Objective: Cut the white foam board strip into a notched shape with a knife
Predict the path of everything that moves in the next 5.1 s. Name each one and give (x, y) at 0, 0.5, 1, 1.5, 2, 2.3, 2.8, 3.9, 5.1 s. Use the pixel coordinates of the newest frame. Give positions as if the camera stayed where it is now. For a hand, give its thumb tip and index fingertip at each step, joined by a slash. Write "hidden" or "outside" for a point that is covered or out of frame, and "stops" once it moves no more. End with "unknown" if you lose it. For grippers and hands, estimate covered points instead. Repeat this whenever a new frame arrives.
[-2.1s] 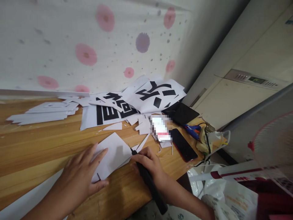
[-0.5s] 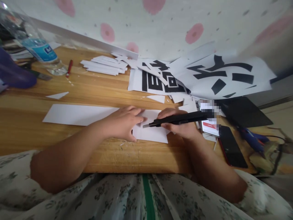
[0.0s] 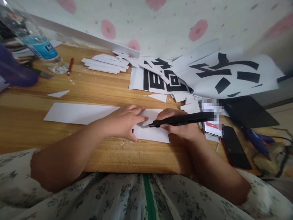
black utility knife: (180, 120) (180, 121) (181, 120) (180, 121) (182, 124) (183, 125) (189, 125) (231, 128) (185, 123)
right hand: (160, 127)/(159, 122) (161, 128)/(158, 123) (163, 128)/(159, 122) (162, 129)/(157, 124) (164, 131)/(158, 125) (163, 130)/(160, 125) (171, 131)/(167, 126) (199, 128)/(196, 124) (166, 130)/(161, 124)

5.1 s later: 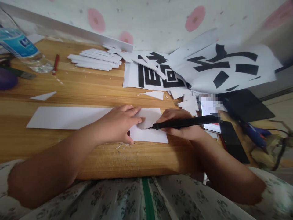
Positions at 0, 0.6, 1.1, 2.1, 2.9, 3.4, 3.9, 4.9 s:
long white foam board strip: (99, 121) (98, 121) (97, 121) (100, 115) (89, 91) (89, 108) (102, 105) (97, 98)
black utility knife: (183, 123) (187, 124) (199, 125) (213, 121) (178, 126) outside (263, 168) (141, 115)
small rectangular white foam offcut: hidden hidden hidden hidden (151, 115) (172, 112) stops
left hand: (131, 142)/(142, 120) (130, 142)/(143, 120) (130, 140)/(143, 119) (134, 128)/(148, 100) (105, 106)/(124, 59) (125, 110)/(153, 42) (131, 109)/(157, 57) (113, 106)/(127, 74)
right hand: (163, 131)/(158, 125) (168, 132)/(163, 125) (179, 132)/(173, 125) (182, 121)/(177, 110) (167, 125)/(165, 123) (261, 111)/(241, 107) (230, 133)/(240, 113) (141, 124)/(141, 123)

